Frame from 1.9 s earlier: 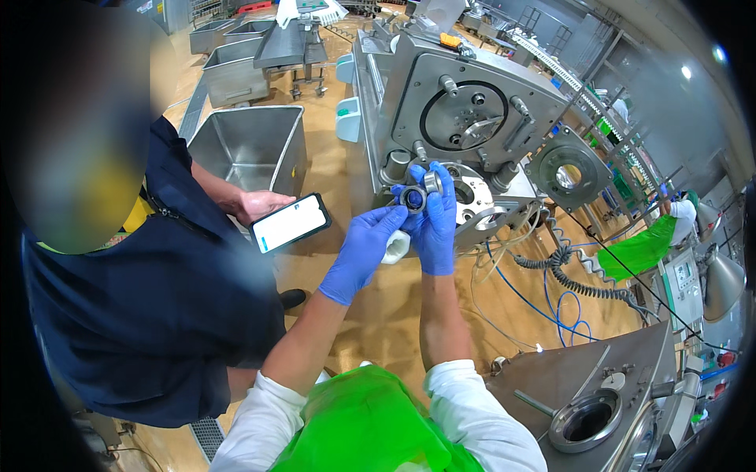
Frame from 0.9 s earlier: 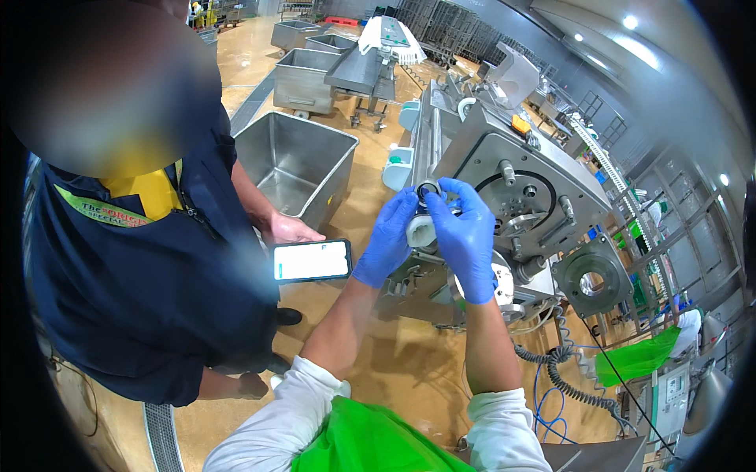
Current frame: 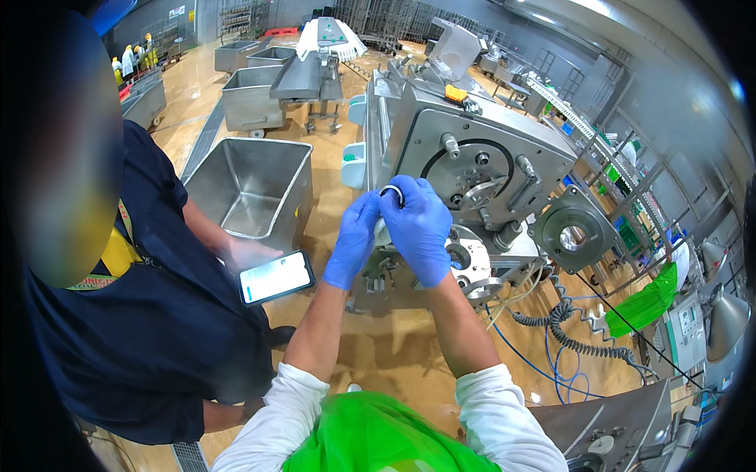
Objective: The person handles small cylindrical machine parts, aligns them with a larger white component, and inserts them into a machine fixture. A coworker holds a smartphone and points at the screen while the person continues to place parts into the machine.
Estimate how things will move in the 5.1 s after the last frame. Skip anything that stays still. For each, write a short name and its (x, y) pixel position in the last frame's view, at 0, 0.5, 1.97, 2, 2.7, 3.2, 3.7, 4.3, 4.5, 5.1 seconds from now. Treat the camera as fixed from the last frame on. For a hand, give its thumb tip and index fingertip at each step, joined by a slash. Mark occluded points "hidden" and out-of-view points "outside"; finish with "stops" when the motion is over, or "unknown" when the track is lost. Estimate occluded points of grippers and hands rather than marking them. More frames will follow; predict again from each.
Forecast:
white hexagonal plastic component: (382, 232) (387, 234) (386, 229) (385, 230) (388, 228) (378, 269) (367, 228) (373, 238) (381, 240) (394, 240)
steel cylindrical bushing: (391, 196) (395, 195) (391, 192) (391, 193) (387, 194) (378, 244) (364, 194) (371, 201) (384, 202) (397, 209)
left hand: (376, 198)/(388, 193) (379, 197)/(392, 192) (368, 187)/(400, 181) (368, 187)/(400, 180) (359, 190)/(393, 190) (362, 235)/(390, 238) (340, 186)/(372, 189) (358, 190)/(386, 196) (372, 191)/(395, 205) (382, 194)/(410, 207)
right hand: (391, 194)/(396, 190) (394, 193)/(399, 187) (386, 228)/(389, 195) (386, 228)/(388, 195) (405, 202)/(405, 196) (417, 272)/(409, 257) (378, 207)/(378, 203) (389, 214)/(391, 210) (402, 212)/(401, 209) (413, 207)/(417, 203)

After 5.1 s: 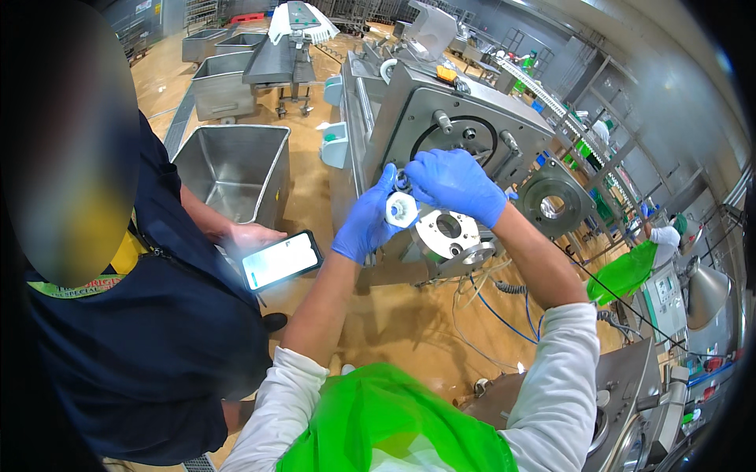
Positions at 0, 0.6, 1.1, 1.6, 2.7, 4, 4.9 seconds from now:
white hexagonal plastic component: (400, 210) (404, 213) (395, 215) (395, 239) (388, 238) (361, 262) (344, 266)
steel cylindrical bushing: (402, 181) (408, 182) (399, 191) (396, 216) (387, 214) (362, 237) (341, 236)
steel cylindrical bushing: hidden hidden hidden hidden hidden (403, 245) (384, 255)
thin dark metal ring: hidden hidden (440, 177) (442, 203) (440, 204) (377, 226) (355, 240)
left hand: (387, 167)/(414, 178) (400, 178)/(415, 178) (389, 181)/(403, 189) (382, 211)/(404, 211) (373, 209)/(397, 207) (349, 235)/(362, 228) (331, 237)/(340, 226)
right hand: (419, 177)/(423, 174) (413, 187)/(423, 188) (444, 177)/(442, 176) (443, 200)/(442, 203) (442, 205)/(443, 204) (385, 222)/(383, 231) (364, 235)/(366, 245)

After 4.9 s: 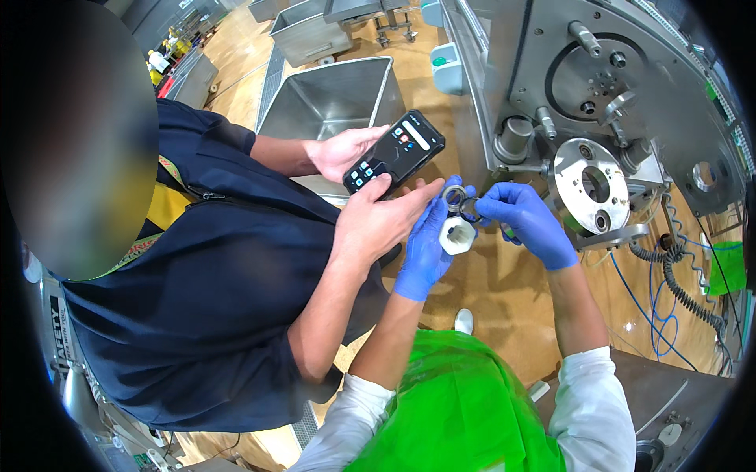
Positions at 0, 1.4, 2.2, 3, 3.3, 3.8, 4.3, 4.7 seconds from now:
white hexagonal plastic component: (457, 236) (468, 223) (484, 187) (466, 173) (459, 175) (476, 228) (481, 226) (487, 227)
steel cylindrical bushing: (454, 196) (468, 184) (507, 165) (510, 124) (522, 137) (527, 130) (513, 117) (521, 136)
steel cylindrical bushing: (509, 232) (526, 196) (529, 207) (510, 175) (507, 187) (515, 173) stops
thin dark metal ring: (470, 209) (518, 157) (540, 161) (530, 128) (537, 156) (536, 150) (528, 134) (534, 153)
left hand: (439, 200)/(453, 181) (447, 184)/(467, 170) (525, 185)/(499, 156) (497, 148)/(493, 124) (509, 158)/(503, 129) (512, 207)/(503, 152) (506, 211)/(496, 144) (512, 218)/(507, 151)
right hand: (482, 204)/(486, 215) (513, 153)/(497, 159) (535, 155)/(519, 151) (529, 125)/(525, 121) (541, 152)/(543, 141) (548, 146)/(546, 136) (542, 132)/(533, 126) (550, 152)/(540, 140)

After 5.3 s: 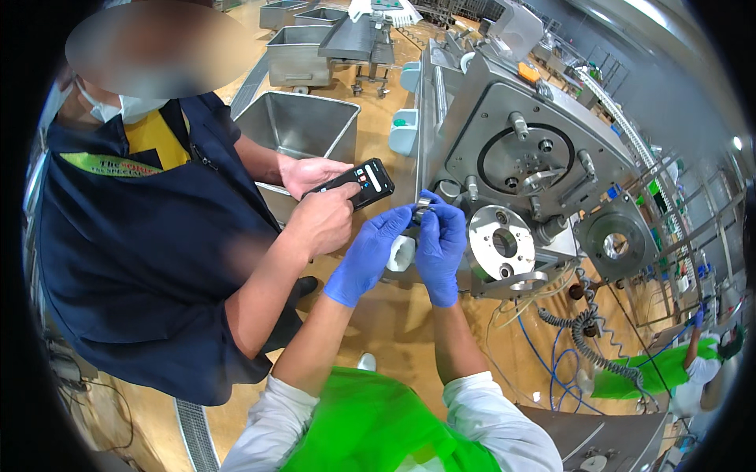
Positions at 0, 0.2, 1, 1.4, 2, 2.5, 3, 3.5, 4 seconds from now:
white hexagonal plastic component: (400, 253) (405, 259) (416, 259) (416, 266) (419, 264) (419, 264) (413, 270) (410, 284) (412, 286)
steel cylindrical bushing: (422, 209) (422, 218) (429, 229) (430, 230) (430, 231) (426, 233) (422, 246) (424, 254) (430, 257)
thin dark metal ring: (422, 216) (422, 224) (435, 233) (434, 233) (431, 232) (428, 241) (424, 249) hidden hidden
left hand: (404, 214)/(420, 209) (404, 219)/(423, 221) (414, 224)/(428, 216) (423, 233)/(431, 220) (428, 237)/(434, 222) (426, 240)/(430, 230) (421, 250)/(427, 243) (423, 262)/(429, 255) (426, 262)/(431, 261)
right hand: (427, 216)/(430, 208) (426, 223)/(429, 214) (443, 233)/(448, 235) (441, 235)/(448, 240) (441, 229)/(446, 228) (434, 233)/(443, 235) (434, 257)/(437, 244) (429, 268)/(429, 259) (440, 269)/(439, 261)

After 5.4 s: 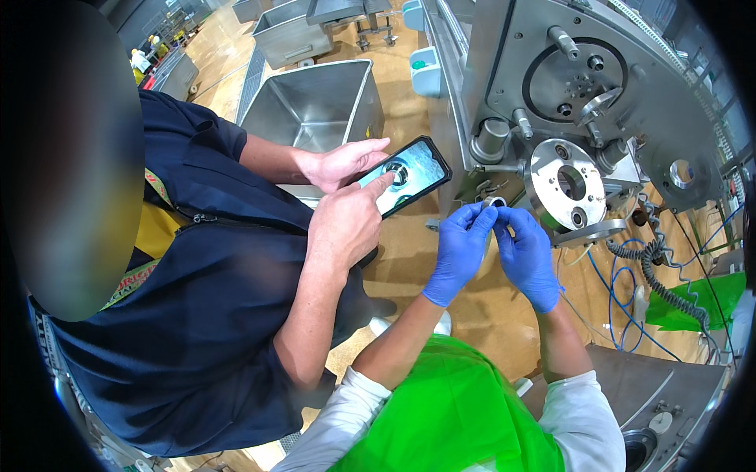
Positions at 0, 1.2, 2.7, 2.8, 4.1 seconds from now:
white hexagonal plastic component: hidden (481, 234) (487, 223) (482, 220) (489, 208)
steel cylindrical bushing: (495, 205) (491, 202) (510, 179) (509, 178) (495, 161)
left hand: (492, 212)/(495, 209) (485, 203)/(492, 195) (514, 213)/(505, 179) (514, 209)/(502, 178) (487, 166)/(498, 163)
right hand: (499, 225)/(499, 212) (515, 218)/(513, 189) (503, 170)/(498, 154) (505, 169)/(500, 156) (502, 163)/(494, 149)

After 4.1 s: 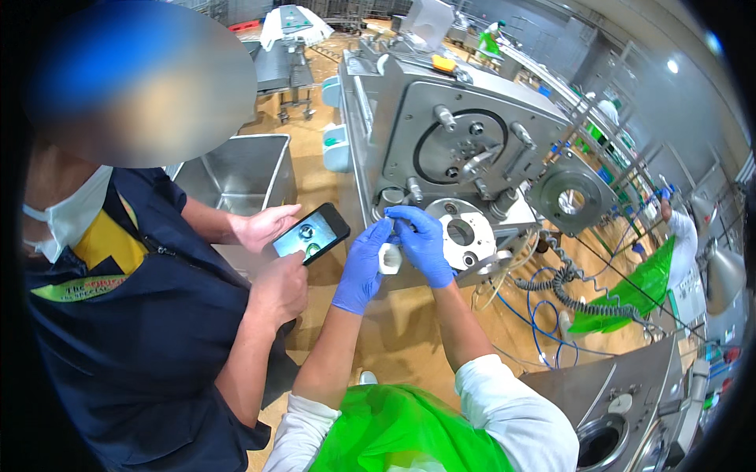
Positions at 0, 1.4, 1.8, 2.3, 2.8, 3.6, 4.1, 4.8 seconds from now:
white hexagonal plastic component: (389, 258) (365, 294) (373, 292) (381, 285) (392, 283) (369, 286) stops
steel cylindrical bushing: (391, 221) hidden hidden (389, 252) (397, 249) (372, 257) stops
steel cylindrical bushing: hidden hidden (366, 265) (453, 268) (427, 278) (452, 211) stops
left hand: (384, 224)/(394, 222) (369, 271)/(370, 265) (375, 268)/(373, 254) (400, 265)/(391, 247) (402, 257)/(396, 243) (377, 262)/(374, 253) (384, 261)/(381, 250) (379, 263)/(374, 253)
right hand: (397, 222)/(390, 210) (353, 254)/(322, 234) (363, 273)/(342, 244) (440, 271)/(440, 268) (424, 254)/(420, 252) (446, 207)/(458, 214) (451, 214)/(458, 217) (450, 208)/(457, 214)

